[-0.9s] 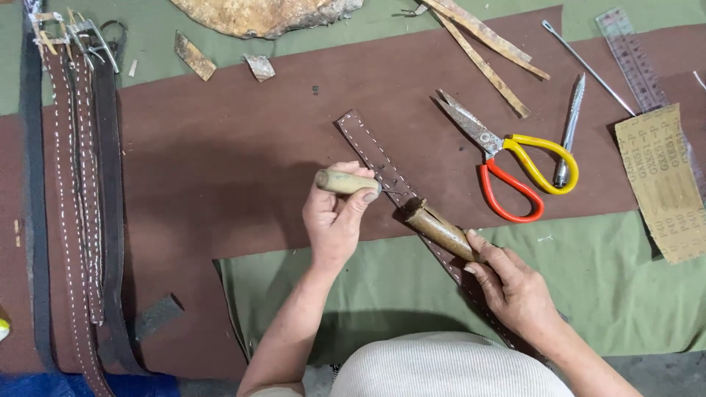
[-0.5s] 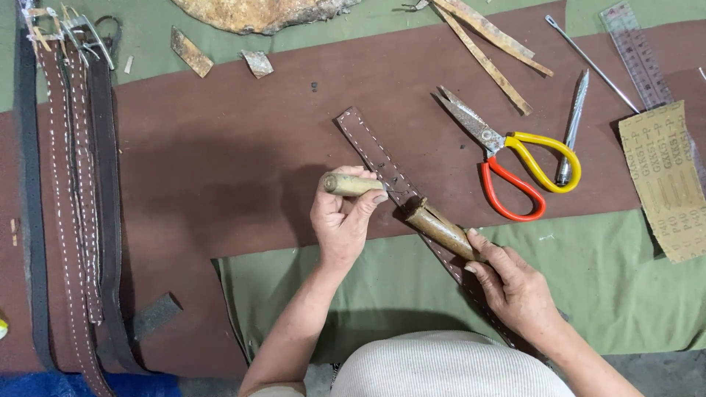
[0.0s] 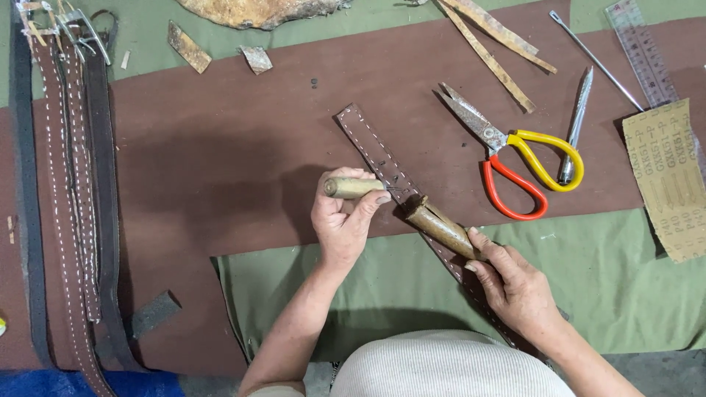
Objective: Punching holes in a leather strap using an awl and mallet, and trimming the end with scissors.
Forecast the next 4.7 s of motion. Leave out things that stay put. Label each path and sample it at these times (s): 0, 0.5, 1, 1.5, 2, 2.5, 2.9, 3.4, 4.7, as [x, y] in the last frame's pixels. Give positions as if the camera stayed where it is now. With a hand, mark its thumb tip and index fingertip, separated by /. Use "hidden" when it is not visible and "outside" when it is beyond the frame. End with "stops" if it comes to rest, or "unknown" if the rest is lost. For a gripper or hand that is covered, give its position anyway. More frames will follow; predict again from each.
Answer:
wooden-handled awl: [360, 187] [364, 215] [380, 203] [399, 205] [385, 202] [382, 191] [375, 189] [363, 195] [346, 201]
wooden mallet tool with metal blade: [453, 237] [453, 236] [466, 218] [435, 278] [489, 230] [455, 238] [450, 236] stops
left hand: [383, 194]/[358, 176] [391, 193]/[374, 201] [399, 200]/[388, 182] [415, 200]/[397, 213] [402, 211]/[404, 180] [414, 201]/[381, 185] [398, 198]/[378, 165] [388, 197]/[376, 188] [365, 201]/[350, 198]
right hand: [474, 268]/[475, 233] [474, 268]/[474, 234] [509, 261]/[510, 213] [481, 295]/[472, 246] [510, 273]/[517, 229] [481, 274]/[480, 239] [473, 271]/[474, 238] stops

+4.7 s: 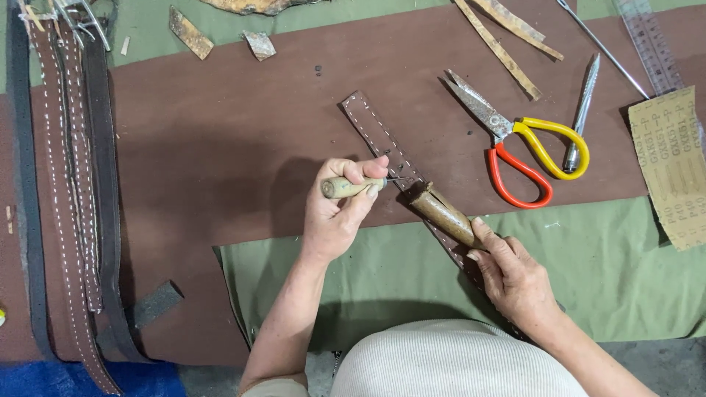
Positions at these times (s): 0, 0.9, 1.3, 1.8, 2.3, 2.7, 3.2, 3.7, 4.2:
wooden-handled awl: [353, 186] [350, 191] [359, 200] [395, 204] [389, 198] [383, 193] [385, 212] [401, 248] [461, 254]
wooden mallet tool with metal blade: [453, 223] [455, 223] [454, 223] [483, 208] [407, 208] [589, 112] [588, 120] stops
brown stitched leather strap: [452, 246] [452, 246] [452, 246] [452, 246] [452, 246] [452, 246] [452, 246] [436, 209] [431, 217]
left hand: [372, 187]/[358, 183] [372, 191]/[358, 188] [381, 200]/[373, 197] [420, 198]/[418, 188] [407, 204]/[426, 186] [392, 205]/[392, 166] [387, 229]/[393, 205] [385, 226]/[395, 201] [406, 193]/[389, 210]
right hand: [477, 258]/[479, 223] [476, 258]/[479, 224] [477, 257]/[479, 223] [547, 264]/[549, 211] [464, 253]/[453, 206] [604, 146]/[620, 119] [380, 247]/[371, 202] [400, 260]/[386, 238] [451, 260]/[454, 241]

